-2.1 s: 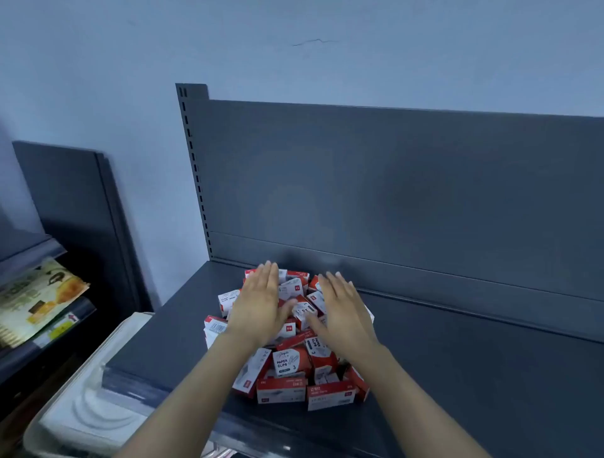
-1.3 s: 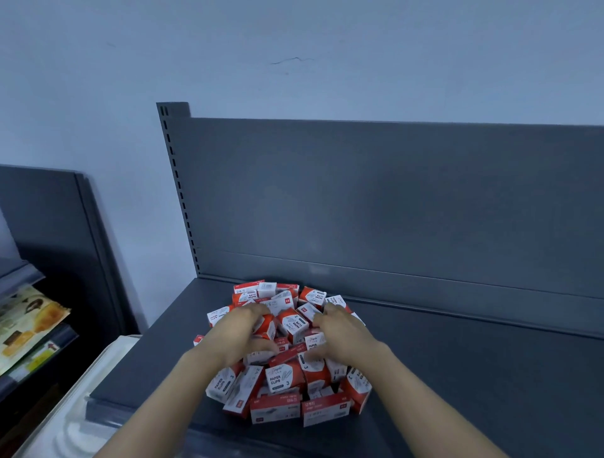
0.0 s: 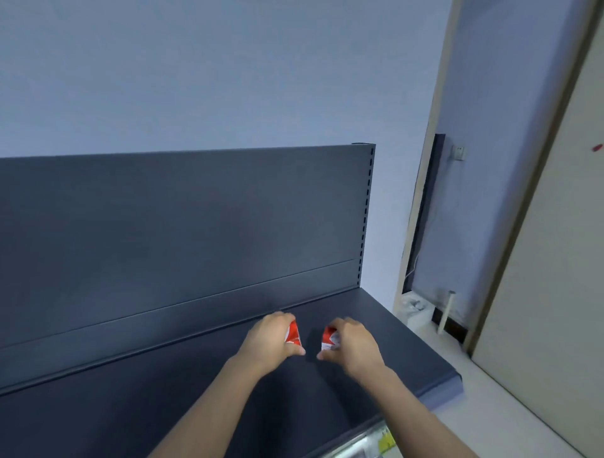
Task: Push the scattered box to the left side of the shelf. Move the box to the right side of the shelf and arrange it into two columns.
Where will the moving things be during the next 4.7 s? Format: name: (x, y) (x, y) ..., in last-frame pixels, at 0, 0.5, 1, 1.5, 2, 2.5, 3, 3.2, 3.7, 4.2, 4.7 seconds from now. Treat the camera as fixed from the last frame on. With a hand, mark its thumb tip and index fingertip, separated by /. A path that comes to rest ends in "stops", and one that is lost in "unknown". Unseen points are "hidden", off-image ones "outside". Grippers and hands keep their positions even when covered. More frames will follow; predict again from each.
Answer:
orange and white paper clip box: (293, 333) (341, 347) (330, 354) stops
orange and white paper clip box: (329, 338) (368, 348) (375, 359) stops
orange and white paper clip box: hidden hidden hidden hidden hidden outside outside outside (98, 370) (299, 320) (309, 328)
orange and white paper clip box: outside outside outside outside outside outside outside outside (137, 383) (338, 318) (353, 328)
left hand: (306, 349)/(294, 323) (349, 360)/(338, 337) (285, 306)/(256, 282) (31, 379)/outside outside outside outside outside (107, 379)/(103, 349) (304, 323)/(296, 309) (320, 333)/(306, 321)
right hand: (317, 354)/(330, 331) (359, 362)/(366, 342) (304, 302)/(320, 276) (80, 364)/(110, 309) outside outside outside outside (132, 392)/(149, 366) (331, 322)/(341, 304) (343, 336)/(353, 320)

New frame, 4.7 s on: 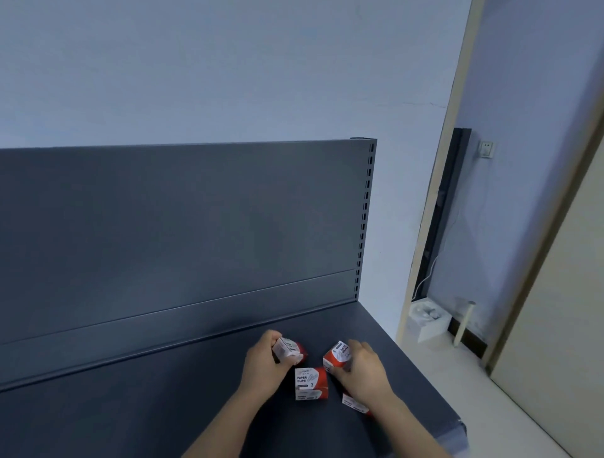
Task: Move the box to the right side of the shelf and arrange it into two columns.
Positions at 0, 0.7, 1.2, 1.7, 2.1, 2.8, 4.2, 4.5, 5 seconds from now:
orange and white paper clip box: hidden hidden outside outside outside outside (263, 389) (285, 390) (274, 408)
orange and white paper clip box: hidden hidden hidden outside outside outside (297, 355) (314, 361) hidden
left hand: (301, 357)/(286, 342) (155, 351)/(130, 340) outside outside outside outside (281, 410)/(277, 356) (299, 414)/(295, 366) (237, 330)/(212, 290)
right hand: (327, 362)/(342, 343) (209, 342)/(230, 300) outside outside outside outside (294, 351)/(307, 347) (312, 356)/(322, 349) (263, 332)/(286, 302)

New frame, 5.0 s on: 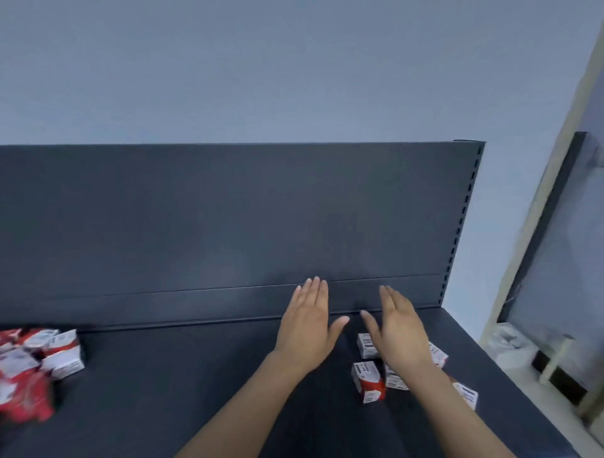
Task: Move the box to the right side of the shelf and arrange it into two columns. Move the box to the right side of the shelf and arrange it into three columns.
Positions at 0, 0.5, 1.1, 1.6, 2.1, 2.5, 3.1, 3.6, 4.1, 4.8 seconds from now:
orange and white paper clip box: outside outside outside outside outside outside (248, 327) (384, 365) (368, 377) (368, 377)
orange and white paper clip box: outside outside outside outside outside outside (299, 353) (411, 341) hidden hidden
left hand: (351, 309)/(324, 271) (155, 328)/(135, 291) outside outside outside outside (255, 330)/(253, 317) (374, 411)/(379, 390) (361, 362)/(339, 314) (16, 374)/(29, 325)
right hand: (364, 317)/(385, 294) (200, 327)/(224, 290) outside outside outside outside (297, 358)/(309, 345) (411, 344)/(422, 342) (368, 330)/(389, 306) (85, 352)/(120, 308)

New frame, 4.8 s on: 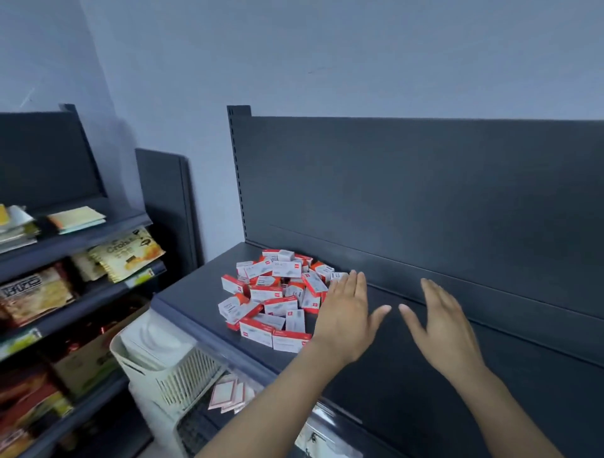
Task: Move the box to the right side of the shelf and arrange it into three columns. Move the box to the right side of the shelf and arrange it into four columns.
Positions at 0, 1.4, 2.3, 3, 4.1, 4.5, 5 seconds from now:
red and white staple box: (233, 284) (237, 278) (547, 366) (569, 424) (547, 417) stops
red and white staple box: (266, 293) (257, 292) (589, 408) outside hidden hidden outside
red and white staple box: (257, 331) (257, 331) (257, 331) (257, 331) (257, 331) (267, 339) (286, 328)
left hand: (391, 307)/(363, 266) (238, 278)/(237, 277) (532, 357)/(520, 349) (576, 405)/(539, 374) (273, 340)/(276, 290) (265, 336)/(271, 328) (291, 324)/(297, 321)
right hand: (402, 305)/(423, 277) (267, 277)/(270, 270) (593, 401)/(596, 393) (595, 409)/(603, 396) (277, 341)/(283, 304) (278, 341)/(283, 329) (309, 338)/(310, 335)

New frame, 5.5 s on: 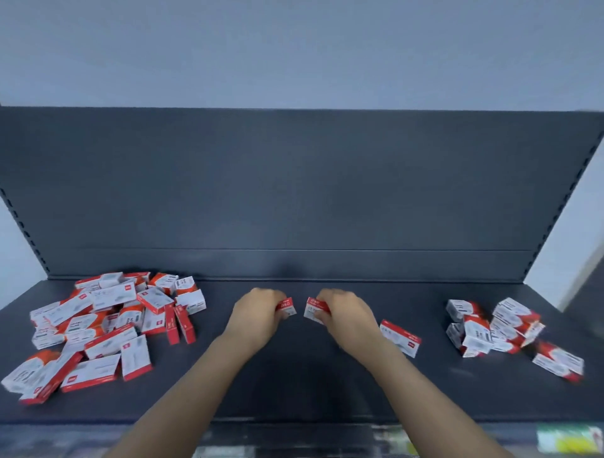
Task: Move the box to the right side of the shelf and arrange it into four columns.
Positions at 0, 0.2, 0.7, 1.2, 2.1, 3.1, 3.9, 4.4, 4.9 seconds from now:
red and white staple box: (286, 307) (329, 298) (350, 311) hidden hidden (340, 319) stops
red and white staple box: (316, 310) (366, 300) (379, 312) (388, 317) stops
red and white staple box: (52, 377) (52, 377) (52, 377) (52, 377) hidden (145, 290) (371, 351) (364, 355) (358, 359)
red and white staple box: (110, 342) (110, 342) (110, 342) (110, 342) (82, 348) (181, 300) (413, 356) (374, 358) (374, 358)
left hand: (286, 308)/(281, 309) (325, 298)/(319, 300) (343, 312)/(336, 314) (303, 291)/(280, 289) (44, 395)/(69, 355) (152, 284)/(153, 288) (360, 352)/(369, 335) (340, 336)/(335, 329) (189, 324)/(186, 314)
right hand: (318, 307)/(320, 302) (368, 295)/(370, 291) (382, 310)/(386, 312) (319, 291)/(327, 265) (97, 344)/(94, 319) (200, 298)/(201, 289) (403, 350)/(394, 335) (373, 372)/(374, 348) (203, 322)/(216, 298)

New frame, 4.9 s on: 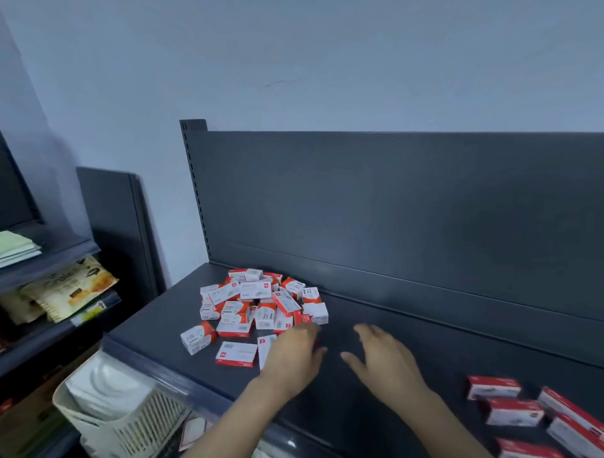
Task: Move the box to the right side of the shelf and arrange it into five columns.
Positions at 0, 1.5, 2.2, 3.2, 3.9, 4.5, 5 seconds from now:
red and white staple box: (265, 349) (320, 326) (506, 349) hidden hidden hidden (482, 353)
pair of red staple boxes: (303, 319) (350, 317) (572, 373) hidden hidden hidden (567, 384)
orange and white paper clip box: (198, 337) (198, 337) (198, 337) (198, 337) (205, 333) (211, 330) (310, 285)
orange and white paper clip box: (236, 311) (236, 311) (236, 311) (236, 311) (236, 311) (233, 313) (336, 286)
left hand: (326, 341)/(321, 329) (342, 339)/(321, 308) (525, 358)/(481, 340) (417, 323)/(378, 282) (227, 320)/(212, 299) (216, 332)/(214, 319) (323, 294)/(310, 282)
right hand: (340, 344)/(351, 322) (351, 318)/(367, 317) (558, 371)/(566, 367) (428, 330)/(435, 304) (238, 317)/(249, 300) (233, 322)/(238, 297) (331, 291)/(344, 274)

